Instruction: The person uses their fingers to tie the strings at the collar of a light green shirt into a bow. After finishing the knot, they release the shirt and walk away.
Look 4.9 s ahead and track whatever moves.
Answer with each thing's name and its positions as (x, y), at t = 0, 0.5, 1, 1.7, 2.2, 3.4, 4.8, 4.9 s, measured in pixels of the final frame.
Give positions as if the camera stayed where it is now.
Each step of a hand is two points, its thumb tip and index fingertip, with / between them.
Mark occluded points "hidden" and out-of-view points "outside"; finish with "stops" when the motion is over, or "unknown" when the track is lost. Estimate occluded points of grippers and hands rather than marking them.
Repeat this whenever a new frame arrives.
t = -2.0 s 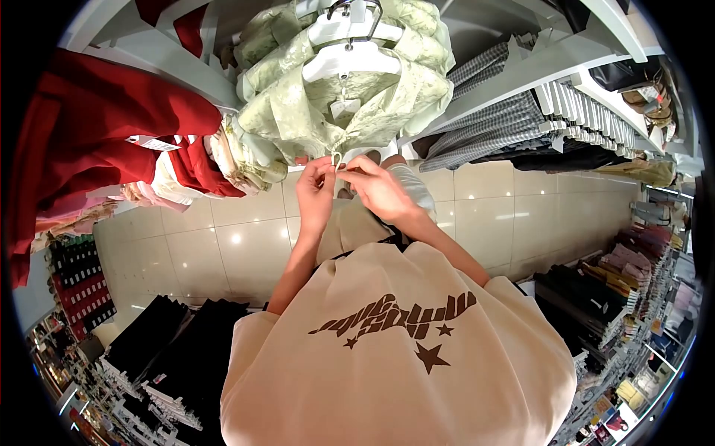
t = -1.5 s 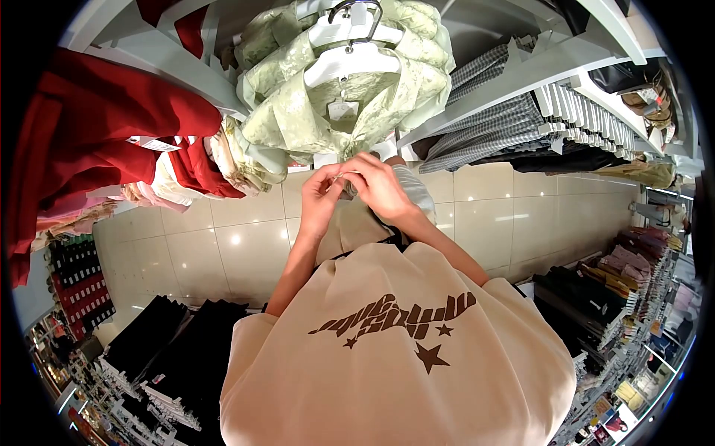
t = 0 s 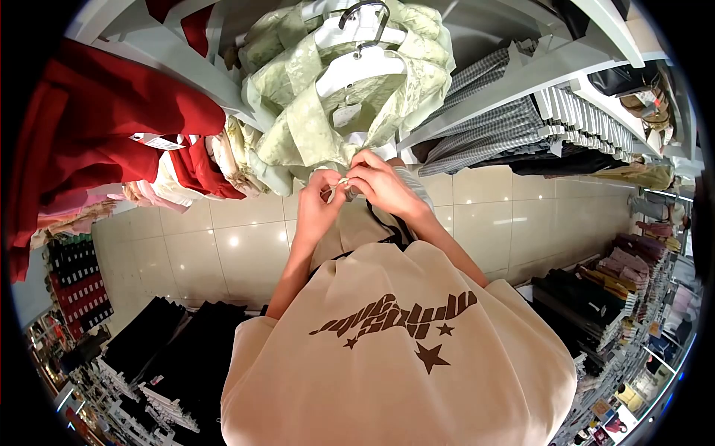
right hand: (355, 183)/(354, 178) (359, 172)/(358, 171) (359, 182)/(352, 168) (375, 181)/(365, 171) (378, 172)/(375, 171) (361, 182)/(362, 180) (362, 184)/(351, 170) (362, 184)/(350, 171)

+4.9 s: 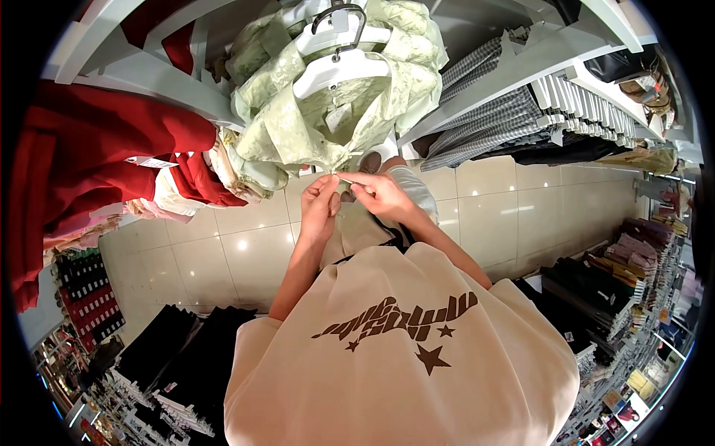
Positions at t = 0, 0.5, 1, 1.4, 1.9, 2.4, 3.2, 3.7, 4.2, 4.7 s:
right hand: (358, 188)/(345, 175) (354, 188)/(342, 178) (351, 183)/(346, 178) (353, 188)/(353, 183) (355, 202)/(354, 197) (357, 192)/(355, 190) (347, 184)/(347, 175) (347, 185)/(344, 180) (372, 158)/(364, 157) (378, 152)/(369, 153)

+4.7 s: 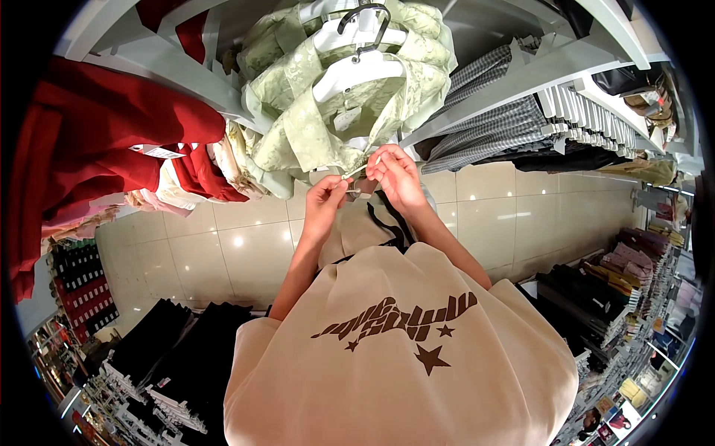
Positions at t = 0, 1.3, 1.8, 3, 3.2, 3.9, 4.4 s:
left hand: (348, 183)/(352, 184) (349, 179)/(359, 180) (344, 180)/(352, 188) (350, 178)/(359, 181) (345, 176)/(354, 177) (340, 182)/(346, 184) (338, 185)/(337, 184)
right hand: (387, 153)/(378, 154) (362, 187)/(363, 181) (366, 181)/(364, 175) (362, 202)/(360, 196) (365, 192)/(365, 177) (359, 192)/(352, 187) (366, 188)/(360, 182)

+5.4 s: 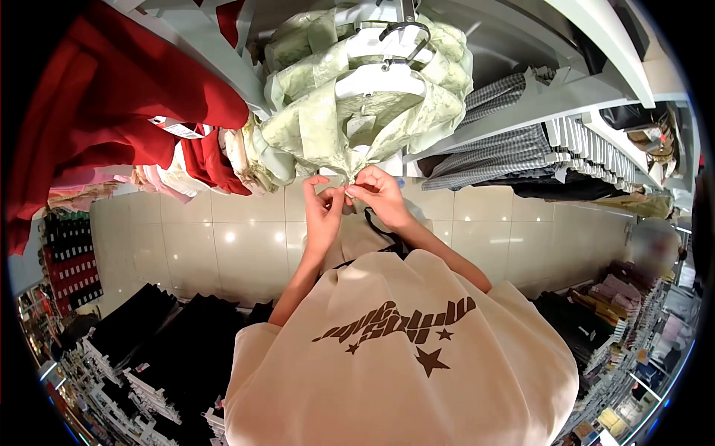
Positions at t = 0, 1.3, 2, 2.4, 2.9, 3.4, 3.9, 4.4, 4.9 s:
left hand: (345, 188)/(333, 182) (370, 180)/(370, 177) (378, 183)/(384, 179) (373, 183)/(377, 178) (367, 182)/(375, 184) (368, 179)/(373, 181) (367, 182)/(371, 183) (365, 184)/(364, 183) (357, 185)/(359, 185)
right hand: (355, 189)/(359, 183) (388, 170)/(385, 167) (410, 150)/(402, 149) (403, 150)/(394, 148) (402, 147)/(394, 144) (387, 180)/(386, 172) (381, 178)/(382, 173) (381, 180)/(375, 176) (378, 178)/(381, 174)

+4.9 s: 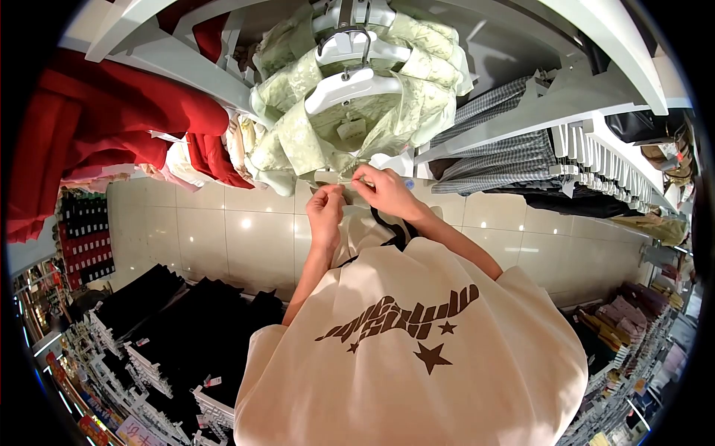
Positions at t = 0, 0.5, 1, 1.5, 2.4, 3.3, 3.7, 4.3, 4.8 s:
left hand: (339, 189)/(342, 188) (345, 188)/(352, 183) (342, 183)/(345, 177) (348, 188)/(346, 187) (347, 190)/(345, 189) (354, 194)/(349, 187) (355, 191)/(355, 189) (357, 192)/(359, 196) (351, 188)/(360, 188)
right hand: (358, 183)/(362, 179) (363, 188)/(360, 176) (359, 200)/(359, 181) (358, 182)/(357, 178) (356, 191)/(353, 187) (359, 180)/(360, 175) (365, 177)/(367, 170) (369, 168)/(369, 162) (366, 191)/(361, 185)

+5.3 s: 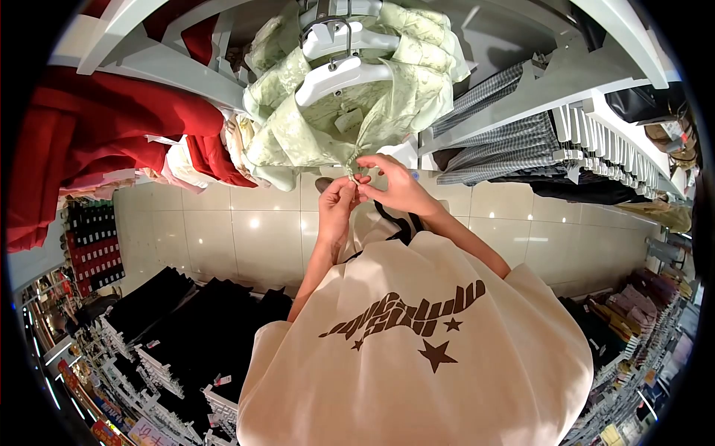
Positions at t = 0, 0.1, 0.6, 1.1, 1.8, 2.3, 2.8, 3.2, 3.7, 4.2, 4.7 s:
left hand: (354, 183)/(361, 177) (353, 183)/(360, 175) (345, 186)/(348, 178) (353, 191)/(353, 182) (350, 189)/(349, 188) (349, 186)/(348, 186) (358, 194)/(348, 185) (356, 194)/(350, 181) (360, 195)/(359, 181) (348, 187)/(343, 184) (347, 192)/(343, 189)
right hand: (366, 183)/(364, 170) (367, 185)/(363, 173) (372, 180)/(369, 172) (357, 193)/(348, 185) (360, 180)/(355, 176) (356, 183)/(358, 180) (356, 183)/(357, 176) (359, 179)/(357, 175) (365, 173)/(359, 174) (357, 184)/(355, 182) (354, 185)/(355, 181)

